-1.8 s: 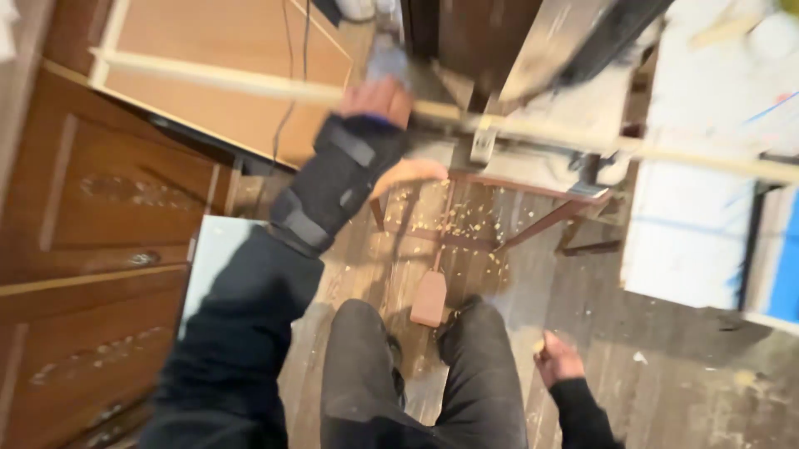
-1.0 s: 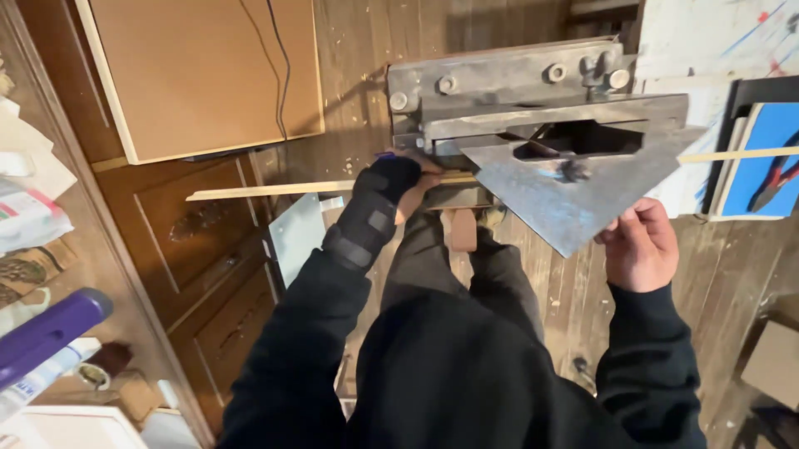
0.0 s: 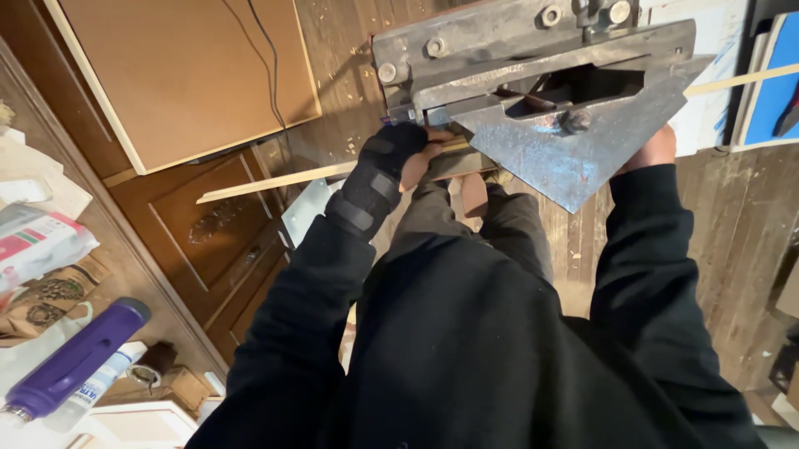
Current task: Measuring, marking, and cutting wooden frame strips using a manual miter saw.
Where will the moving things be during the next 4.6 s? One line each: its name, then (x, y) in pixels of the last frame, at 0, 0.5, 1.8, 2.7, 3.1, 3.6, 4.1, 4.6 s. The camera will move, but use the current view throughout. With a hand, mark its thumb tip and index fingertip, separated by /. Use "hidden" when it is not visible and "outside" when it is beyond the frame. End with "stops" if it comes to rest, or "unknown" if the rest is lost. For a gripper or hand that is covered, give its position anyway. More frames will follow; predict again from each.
long wooden frame strip: (468, 142) (462, 142) (532, 134) (578, 124) (547, 128) (537, 125) (548, 126) (538, 126)
left hand: (436, 145)/(447, 137) (445, 141)/(455, 133) (445, 147)/(450, 138) (511, 142)/(503, 122) (455, 143)/(451, 130) (458, 137)/(445, 139) (453, 143)/(455, 123) (455, 136)/(450, 127)
right hand: (644, 110)/(633, 113) (640, 103)/(632, 101) (603, 114)/(593, 87) (609, 97)/(607, 66) (612, 91)/(610, 60) (607, 87)/(605, 54) (623, 85)/(625, 52) (622, 94)/(626, 61)

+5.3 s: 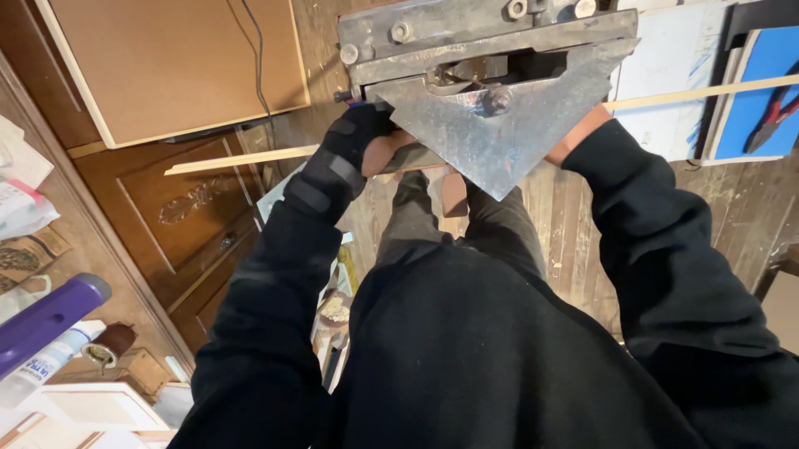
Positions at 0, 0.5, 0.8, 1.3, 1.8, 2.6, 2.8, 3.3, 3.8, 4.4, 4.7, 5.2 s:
long wooden frame strip: (493, 125) (490, 122) (492, 122) (487, 121) (472, 124) (468, 133) (463, 136) (466, 129) (465, 124) (460, 123) (458, 124) (465, 130)
left hand: (419, 129)/(406, 125) (417, 127)/(405, 123) (417, 130)/(405, 128) (417, 133)/(425, 126) (417, 134)/(432, 125) (414, 136)/(417, 131) (417, 128)/(407, 133) (411, 133)/(412, 127) (411, 130)/(417, 129) (412, 129)/(411, 118) (408, 127)/(413, 107) (419, 127)/(430, 101)
right hand: (587, 76)/(593, 40) (583, 94)/(589, 58) (565, 101)/(574, 66) (609, 115)/(612, 97) (525, 123)/(541, 96) (519, 132)/(534, 113) (527, 127)/(542, 107) (534, 118)/(546, 98) (526, 115)/(530, 99) (521, 126)/(520, 106) (514, 131)/(515, 111) (504, 134)/(513, 113)

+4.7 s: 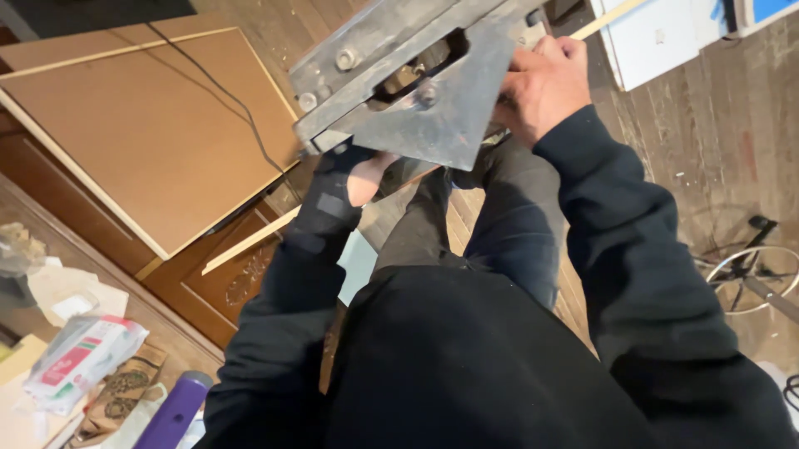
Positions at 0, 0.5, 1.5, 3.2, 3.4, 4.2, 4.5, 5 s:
left hand: (391, 148)/(389, 126) (399, 146)/(399, 116) (388, 151)/(398, 139) (402, 152)/(407, 139) (407, 153)/(410, 142) (394, 146)/(406, 132) stops
right hand: (494, 108)/(486, 89) (486, 115)/(486, 91) (496, 88)/(493, 64) (511, 94)/(512, 70) (510, 84)/(511, 65) (502, 90)/(501, 66) stops

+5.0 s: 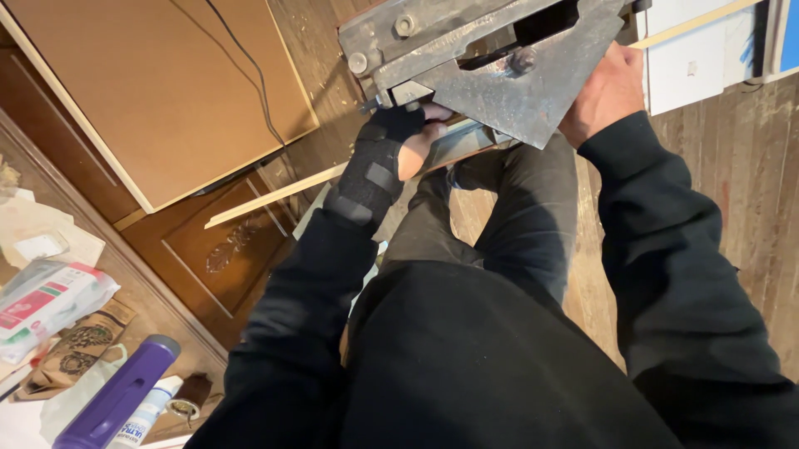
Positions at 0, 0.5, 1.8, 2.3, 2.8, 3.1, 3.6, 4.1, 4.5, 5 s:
long wooden frame strip: (481, 112) (472, 101) (553, 82) (737, 9) (711, 4) stops
short mitered wooden strip: hidden hidden hidden (365, 254) (512, 227) (544, 267) (566, 394) (566, 338) (628, 298) (637, 370)
small wooden offcut: hidden hidden hidden hidden (602, 32) (629, 165) (575, 246) (520, 328) (476, 394) (556, 374)
left hand: (434, 125)/(446, 114) (434, 128)/(443, 115) (428, 147)/(436, 114) (438, 192)/(434, 180) (525, 230)/(515, 214) (561, 244)/(560, 211) (534, 368)/(534, 348) (423, 420)/(445, 424) (498, 387)/(485, 383) (580, 370)/(541, 350)
right hand: (555, 88)/(555, 61) (547, 101)/(546, 63) (556, 96)/(559, 83) (565, 85)/(571, 77) (619, 43)/(622, 38) (633, 173)/(625, 160) (587, 276)/(561, 277) (604, 373)/(600, 365) (637, 351)/(662, 346) (653, 356)/(648, 356)

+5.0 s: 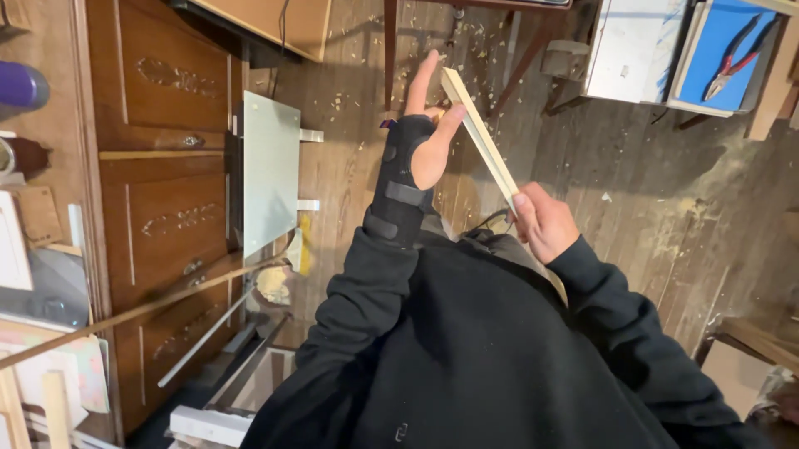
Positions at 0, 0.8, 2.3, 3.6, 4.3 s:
short mitered wooden strip: (502, 177) (521, 199) (473, 208) outside outside
small wooden offcut: (433, 115) (456, 132) hidden hidden hidden
left hand: (456, 119)/(433, 57) (483, 139)/(474, 94) (411, 145)/(396, 128) outside outside
right hand: (519, 198)/(514, 211) (537, 222)/(530, 231) (545, 271)/(550, 258) outside outside

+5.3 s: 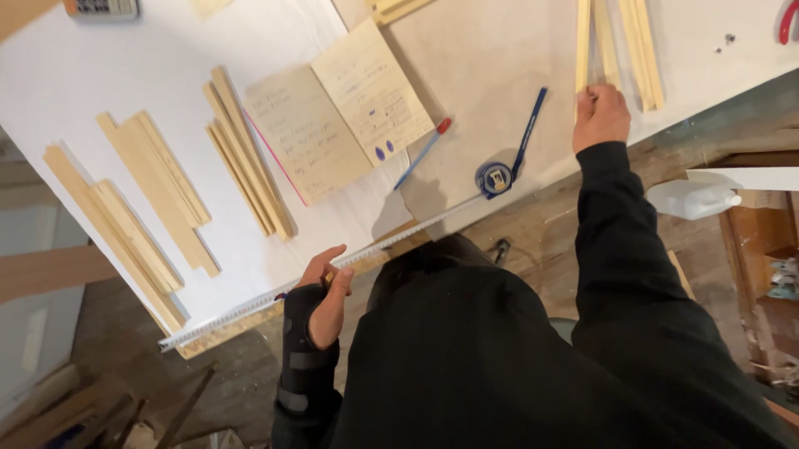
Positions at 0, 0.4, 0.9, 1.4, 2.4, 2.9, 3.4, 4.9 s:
short mitered wooden strip: (583, 44) (588, 67) (605, 30) (588, 35) (588, 35) (588, 35) (588, 35) (604, 41)
blue pen with red cap: (422, 153) (422, 153) (422, 153) (422, 153) (681, 57) (705, 56) (670, 46) (637, 55)
short mitered wooden strip: (605, 44) (613, 37) outside stops
left hand: (348, 269)/(345, 251) (364, 282)/(357, 260) (450, 237)/(438, 221) (451, 248)/(441, 235) (415, 144)/(401, 115) (423, 155)/(410, 120) (434, 146)/(419, 121) (582, 140)/(568, 116)
right hand: (579, 98)/(591, 96) (611, 77)/(628, 69) (592, 43)/(620, 49) (558, 74)/(545, 74) (670, 56)/(660, 37) (690, 36)/(667, 46) (628, 57)/(612, 53) (599, 79)/(609, 74)

